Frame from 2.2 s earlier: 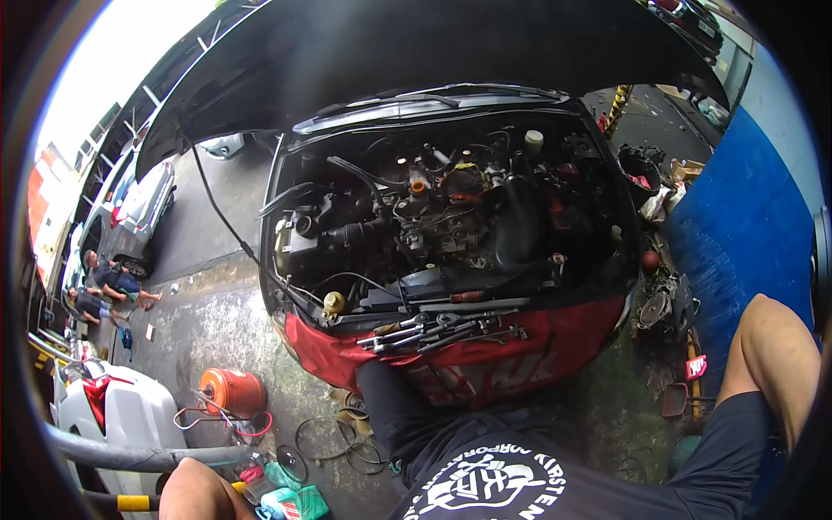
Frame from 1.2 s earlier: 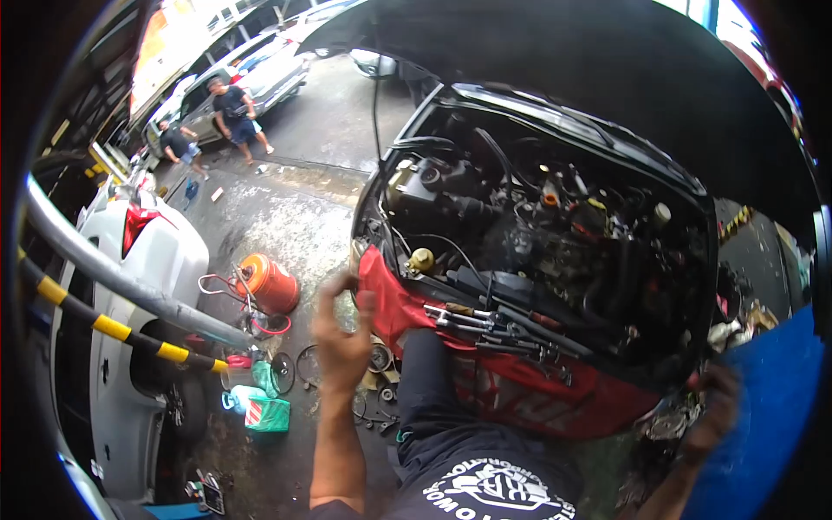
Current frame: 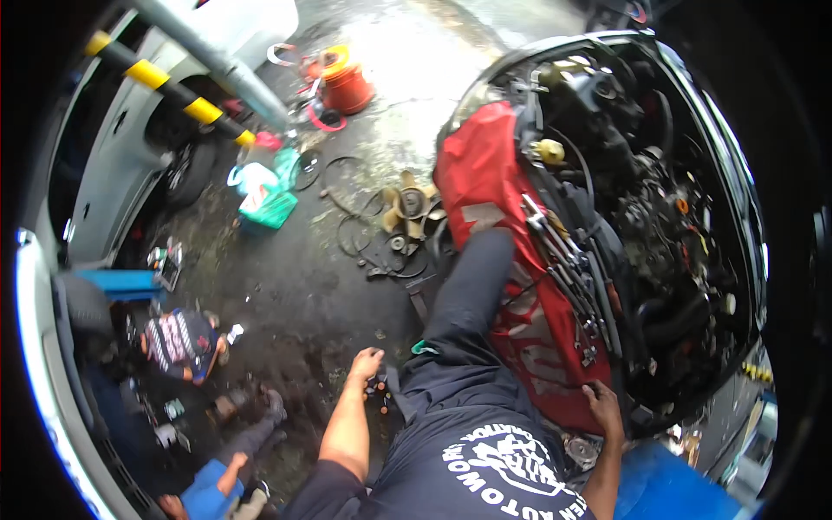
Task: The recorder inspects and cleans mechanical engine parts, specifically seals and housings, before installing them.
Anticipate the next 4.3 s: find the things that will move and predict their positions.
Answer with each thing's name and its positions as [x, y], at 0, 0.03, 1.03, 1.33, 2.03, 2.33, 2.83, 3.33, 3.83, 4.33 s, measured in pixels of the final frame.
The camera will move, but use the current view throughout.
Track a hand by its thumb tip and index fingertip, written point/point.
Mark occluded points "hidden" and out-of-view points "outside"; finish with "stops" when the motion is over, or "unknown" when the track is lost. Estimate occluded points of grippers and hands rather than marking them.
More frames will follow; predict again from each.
left hand: [384, 348]/[381, 348] [379, 351]/[375, 352] [381, 314]/[378, 311] [376, 291]/[370, 288] [433, 237]/[420, 235] [459, 255]/[446, 253] [457, 255]/[447, 252] [469, 340]/[472, 331] [381, 404]/[383, 397] [395, 380]/[395, 373]
right hand: [586, 383]/[588, 379] [584, 385]/[585, 381] [565, 398]/[566, 394] [546, 408]/[547, 399] [416, 406]/[423, 402] [458, 425]/[455, 419] [403, 433]/[398, 428] [412, 437]/[410, 431] [363, 413]/[361, 410] [359, 399]/[359, 397]

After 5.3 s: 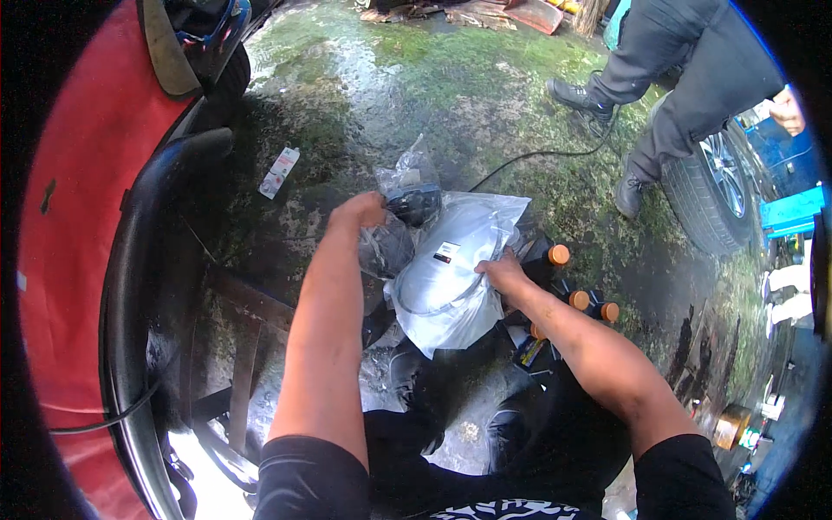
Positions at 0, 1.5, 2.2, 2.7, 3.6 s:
clear bag of black parts: [400, 212] [350, 186] outside outside outside
large flat plastic packet with belt: [452, 270] [451, 201] [386, 193] [373, 205] [389, 185]
white plastic bag of spare parts: hidden [485, 220] [433, 222] [422, 241] [428, 199]
left hand: [373, 224]/[368, 203] [300, 102]/[289, 116] outside outside outside
right hand: [462, 267]/[484, 247] [483, 123]/[476, 126] [399, 130]/[403, 123] [391, 153]/[409, 126] [392, 126]/[404, 121]

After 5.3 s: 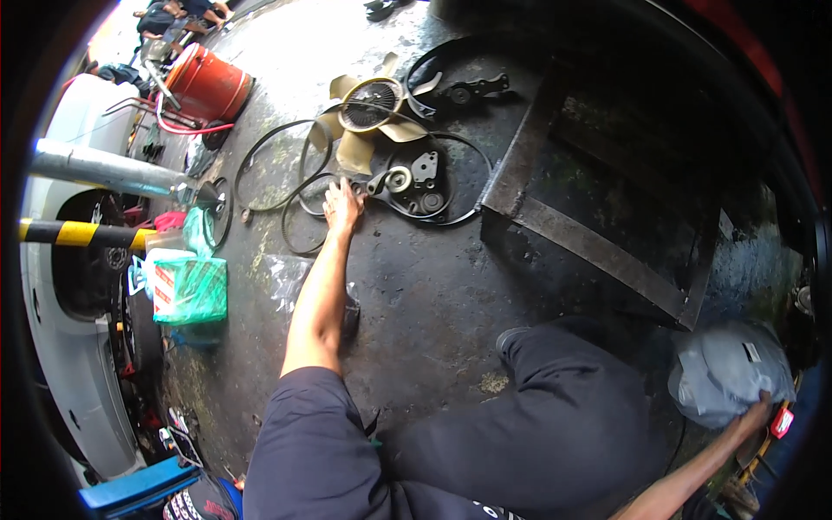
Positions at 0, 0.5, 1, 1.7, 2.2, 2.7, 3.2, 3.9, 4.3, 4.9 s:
large flat plastic packet with belt: [732, 373] [792, 392] [523, 197] [327, 241] [318, 294] [292, 295] stops
white plastic bag of spare parts: hidden hidden hidden [390, 254] [374, 246] [374, 242] [374, 263] [371, 254] [365, 254] [386, 261]
tensioner pulley with metal arm: [365, 188] [384, 185] stops
left hand: [375, 193]/[357, 177] [353, 328]/[322, 312] [339, 326]/[333, 316] [380, 290]/[346, 262] [303, 309]/[274, 300] [353, 264]/[346, 250] [331, 267]/[322, 259] [369, 300]/[349, 249] [358, 278]/[341, 248] [407, 263]/[395, 244]
right hand: [767, 400]/[767, 400] [792, 332]/[805, 293] [662, 183]/[625, 108] [330, 261]/[335, 239] [410, 252]/[404, 233] [373, 274]/[366, 254] [430, 332]/[426, 316] [405, 269]/[415, 253] [392, 252]/[391, 230] [416, 227]/[420, 210]

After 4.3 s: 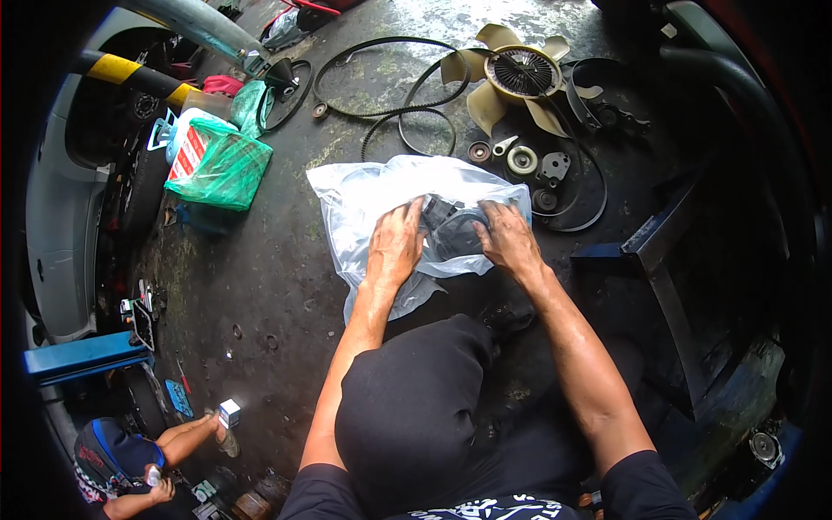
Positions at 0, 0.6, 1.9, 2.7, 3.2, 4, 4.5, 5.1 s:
white plastic bag of spare parts: [445, 218] [455, 231] [463, 236] [459, 228] [456, 237] [448, 230] [445, 225] [440, 230]
labelled clear packet with brown seal: hidden hidden [460, 240] [437, 238] [402, 283] [427, 307] [426, 304] [399, 276]
left hand: [424, 239]/[419, 199] [478, 245]/[469, 217] [459, 233]/[464, 222] [404, 210]/[428, 202] [415, 263]/[418, 251] [439, 296]/[444, 278] [436, 292]/[442, 275] [394, 259]/[404, 248]
right hand: [475, 229]/[482, 205] [505, 213]/[513, 198] [511, 244]/[516, 232] [462, 236]/[465, 222] [497, 226]/[506, 205] [490, 222]/[496, 221] [470, 264]/[468, 234] [481, 229]/[476, 234]

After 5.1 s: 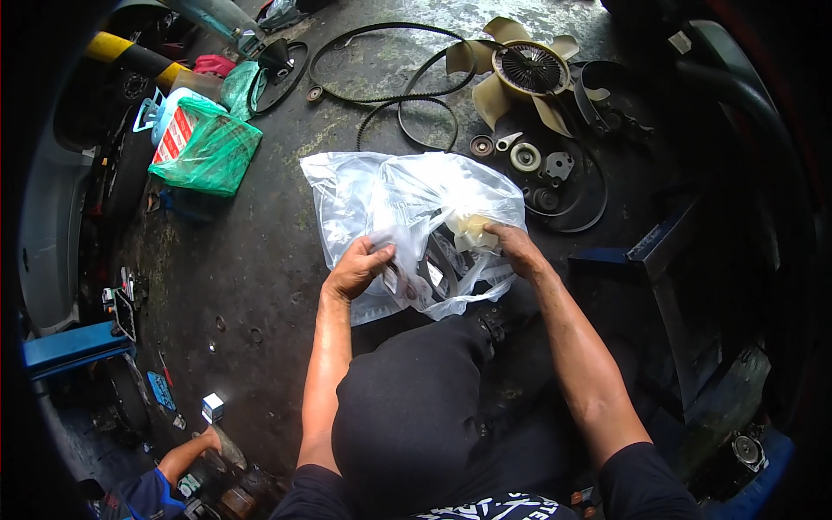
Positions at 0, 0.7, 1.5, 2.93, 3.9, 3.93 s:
labelled clear packet with brown seal: [400, 270] [416, 272] [400, 275] [394, 277] [395, 293] [396, 292]
small yellowish seal packet: [473, 234] [452, 261] [489, 241] hidden hidden hidden
left hand: [397, 253]/[406, 241] [410, 246]/[419, 239] [364, 252]/[378, 245] [390, 239]/[403, 239] [411, 258]/[415, 254] [410, 258]/[415, 254]
right hand: [485, 225]/[478, 230] [458, 254]/[455, 246] [482, 239]/[473, 231] [522, 202]/[512, 199] [498, 208]/[501, 209] [497, 213]/[499, 209]

